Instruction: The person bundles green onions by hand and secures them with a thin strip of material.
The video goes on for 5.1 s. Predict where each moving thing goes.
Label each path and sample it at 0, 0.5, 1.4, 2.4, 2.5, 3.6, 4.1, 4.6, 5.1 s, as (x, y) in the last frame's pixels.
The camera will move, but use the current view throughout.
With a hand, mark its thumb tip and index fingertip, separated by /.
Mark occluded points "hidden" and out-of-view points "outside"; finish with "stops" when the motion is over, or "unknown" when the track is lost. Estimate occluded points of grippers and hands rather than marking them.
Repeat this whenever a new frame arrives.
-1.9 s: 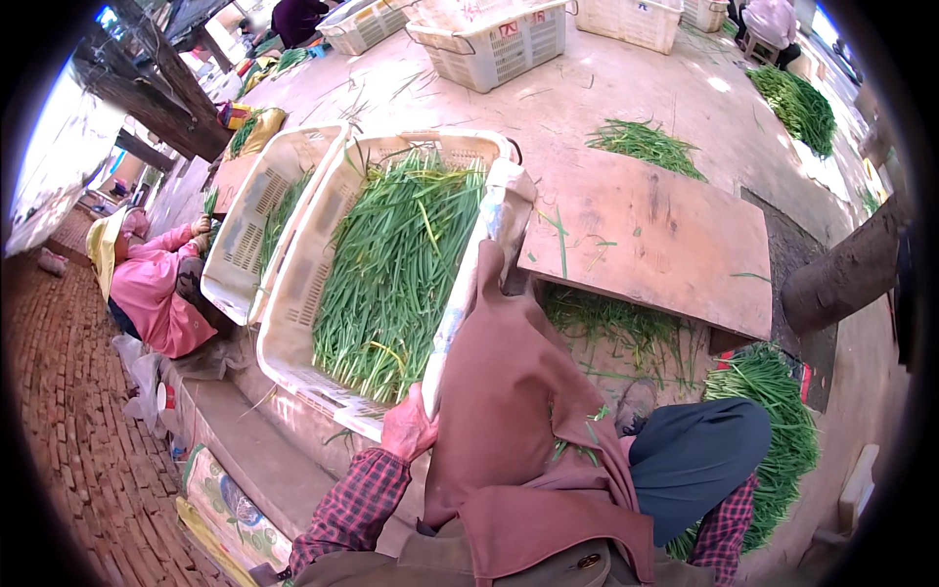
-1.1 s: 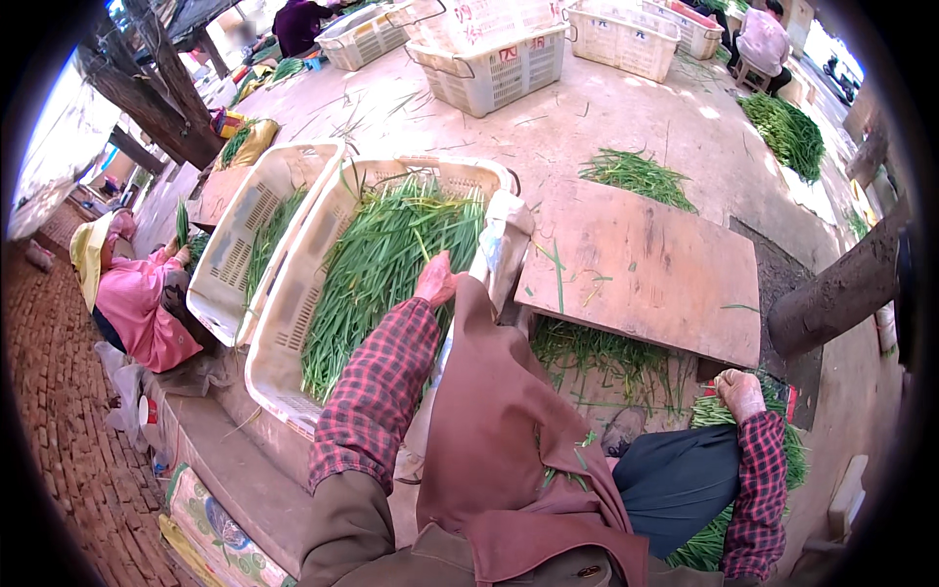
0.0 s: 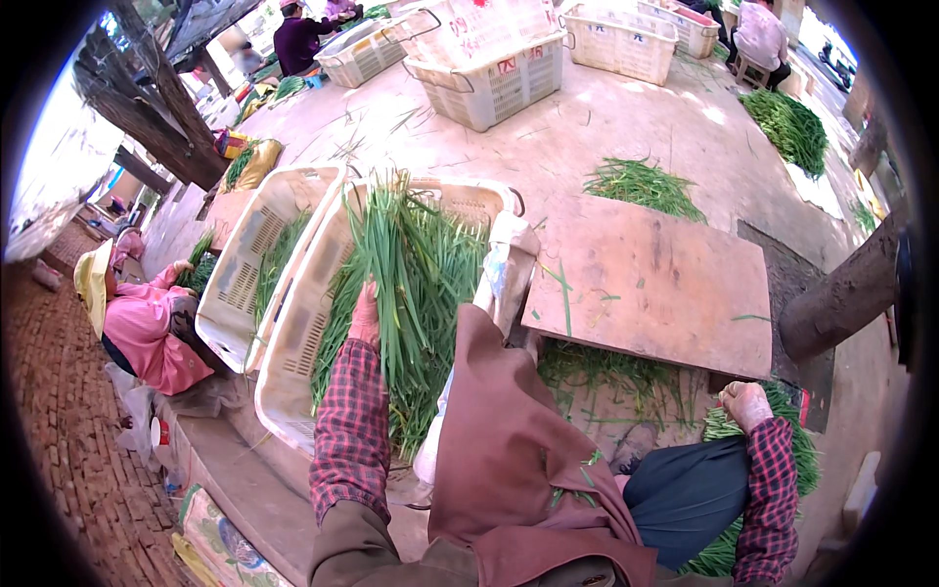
bunch of green onions: (396, 279) (608, 289) (637, 322) (637, 333) stops
left hand: (371, 275)/(389, 274) (537, 313)/(562, 283) (608, 336)/(595, 339) (626, 355)/(625, 353) (628, 357)/(625, 353) (626, 347)/(621, 343) (634, 366)/(630, 355) (635, 372)/(629, 358) (637, 378)/(630, 361)
right hand: (723, 394)/(726, 401) (735, 306)/(700, 305) (662, 361)/(651, 368) (635, 390)/(631, 389) (637, 389)/(631, 389) (655, 368)/(649, 365) (662, 361)/(652, 363) (653, 364)/(645, 361) (668, 361)/(655, 359)

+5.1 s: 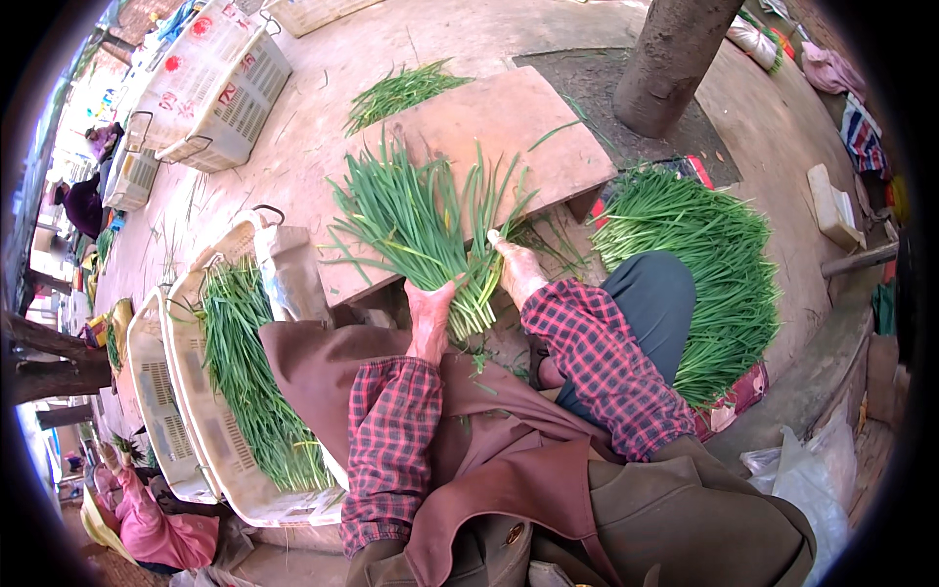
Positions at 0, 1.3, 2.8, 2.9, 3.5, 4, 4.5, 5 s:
bunch of green onions: (430, 238) (383, 123) (348, 249) (350, 254) (325, 258) (332, 262) (322, 261) (319, 258)
thin yellow leaf strip: hidden hidden hidden hidden (459, 208) (459, 208) (479, 205) (495, 203)
left hand: (463, 275)/(448, 264) (418, 188)/(399, 166) (313, 218)/(312, 215) (316, 224)/(319, 221) (287, 229)/(286, 225) (303, 225)/(303, 223) (286, 227)/(283, 222) (282, 229)/(282, 224)
right hand: (488, 235)/(479, 242) (410, 192)/(411, 164) (439, 237)/(433, 230) (443, 239)/(436, 234) (491, 249)/(493, 241) (422, 249)/(423, 243) (462, 240)/(466, 237) (500, 246)/(502, 244)

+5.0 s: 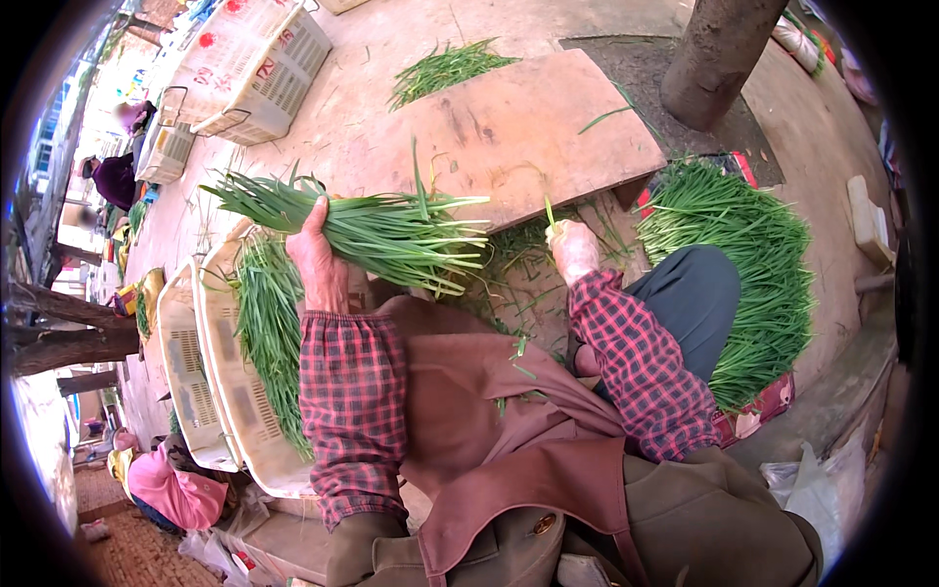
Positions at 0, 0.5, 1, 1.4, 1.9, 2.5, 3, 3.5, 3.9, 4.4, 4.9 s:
left hand: (322, 200)/(322, 194) (333, 197)/(327, 190) (334, 196)/(328, 190) (306, 203)/(298, 196) (312, 198)/(309, 190) (299, 200)/(300, 191) (309, 197)/(312, 187) (307, 202)/(318, 196) (314, 199)/(324, 193) (309, 201)/(317, 192) (303, 202)/(310, 195)
right hand: (545, 227)/(547, 226) (453, 246)/(479, 242) (460, 236)/(462, 239) (523, 264)/(529, 268) (428, 233)/(455, 252) (527, 276)/(535, 285) (484, 204)/(477, 196) (470, 257)/(467, 247) (438, 249)/(435, 234) (507, 250)/(508, 253) (440, 257)/(436, 243)

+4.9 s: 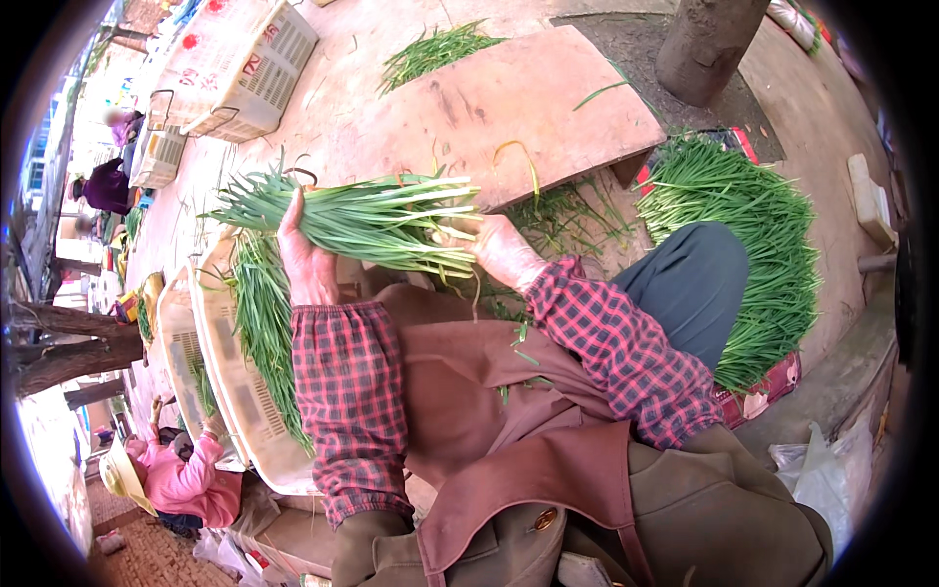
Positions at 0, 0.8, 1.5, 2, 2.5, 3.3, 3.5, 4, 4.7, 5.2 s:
bunch of green onions: (349, 217) (338, 217) (326, 218) (344, 216) (348, 229) (331, 231) (331, 234) (334, 242) (334, 252) (330, 260)
left hand: (291, 196)/(298, 189) (282, 198)/(293, 184) (277, 204)/(294, 184) (280, 210)/(294, 191) (285, 216)/(299, 204) (269, 224)/(288, 201) (270, 221)/(290, 195) (264, 221)/(270, 222) (253, 225)/(259, 215) (246, 236)/(251, 224)
right hand: (434, 243)/(430, 229) (544, 274)/(552, 272) (525, 238)/(518, 246) (457, 225)/(451, 238) (464, 231)/(467, 173) (532, 238)/(542, 239) (508, 250)/(525, 231) (441, 283)/(427, 299) (408, 276)/(416, 291) (515, 256)/(517, 263)

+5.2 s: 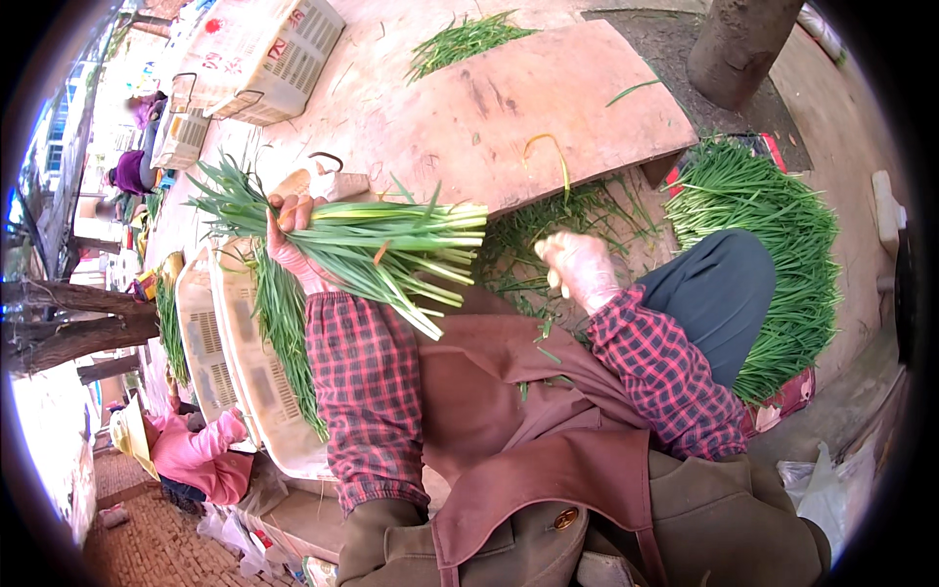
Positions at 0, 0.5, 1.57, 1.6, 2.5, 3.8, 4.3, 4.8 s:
left hand: (270, 214)/(276, 202) (276, 215)/(283, 210) (274, 226)/(282, 218) (275, 228)/(283, 220) (293, 216)/(303, 213) (283, 212)/(295, 209) (263, 222)/(274, 216) (257, 218)/(266, 212)
right hand: (544, 250)/(545, 258) (472, 251)/(462, 223) (522, 236)/(524, 221) (510, 232)/(509, 213) (427, 237)/(424, 218) (588, 134)/(569, 134) (526, 224)/(520, 231) (533, 230)/(532, 232)

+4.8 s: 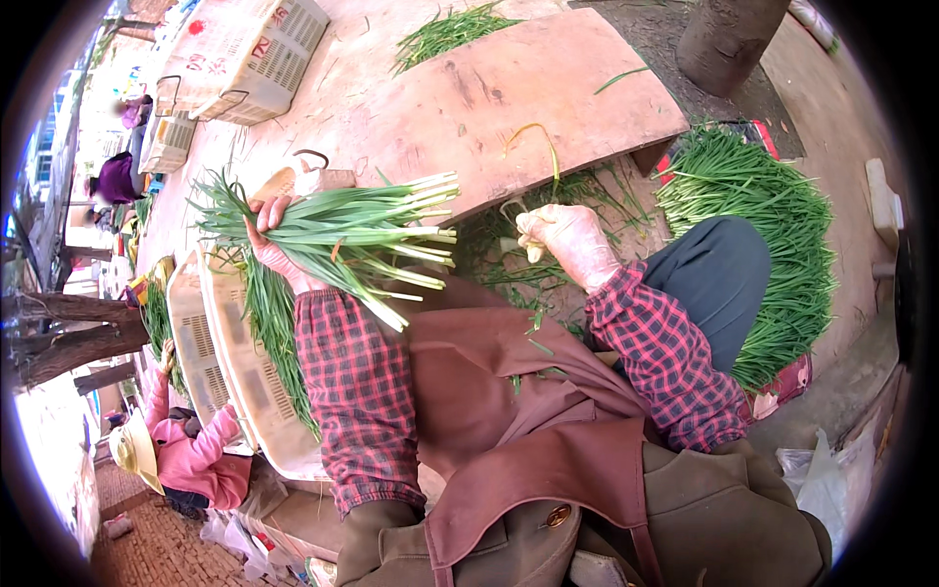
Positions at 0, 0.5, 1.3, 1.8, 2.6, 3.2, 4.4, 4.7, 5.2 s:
bunch of green onions: (335, 235) (337, 231) (340, 234) (343, 225) (339, 229) (354, 207) (372, 194) (361, 194) (371, 186)
left hand: (244, 220)/(252, 214) (263, 202)/(270, 197) (258, 203)/(269, 199) (270, 192)/(279, 189) (255, 212)/(263, 220) (295, 202)/(303, 190) (315, 197)/(327, 184) (305, 212)/(321, 197) (316, 212)/(326, 198)
right hand: (524, 221)/(523, 224) (436, 226)/(427, 203) (619, 72)/(600, 66) (441, 206)/(433, 190) (459, 224)/(463, 202) (452, 163)/(443, 159) (444, 200)/(442, 201) (541, 186)/(533, 188) (428, 219)/(424, 208)

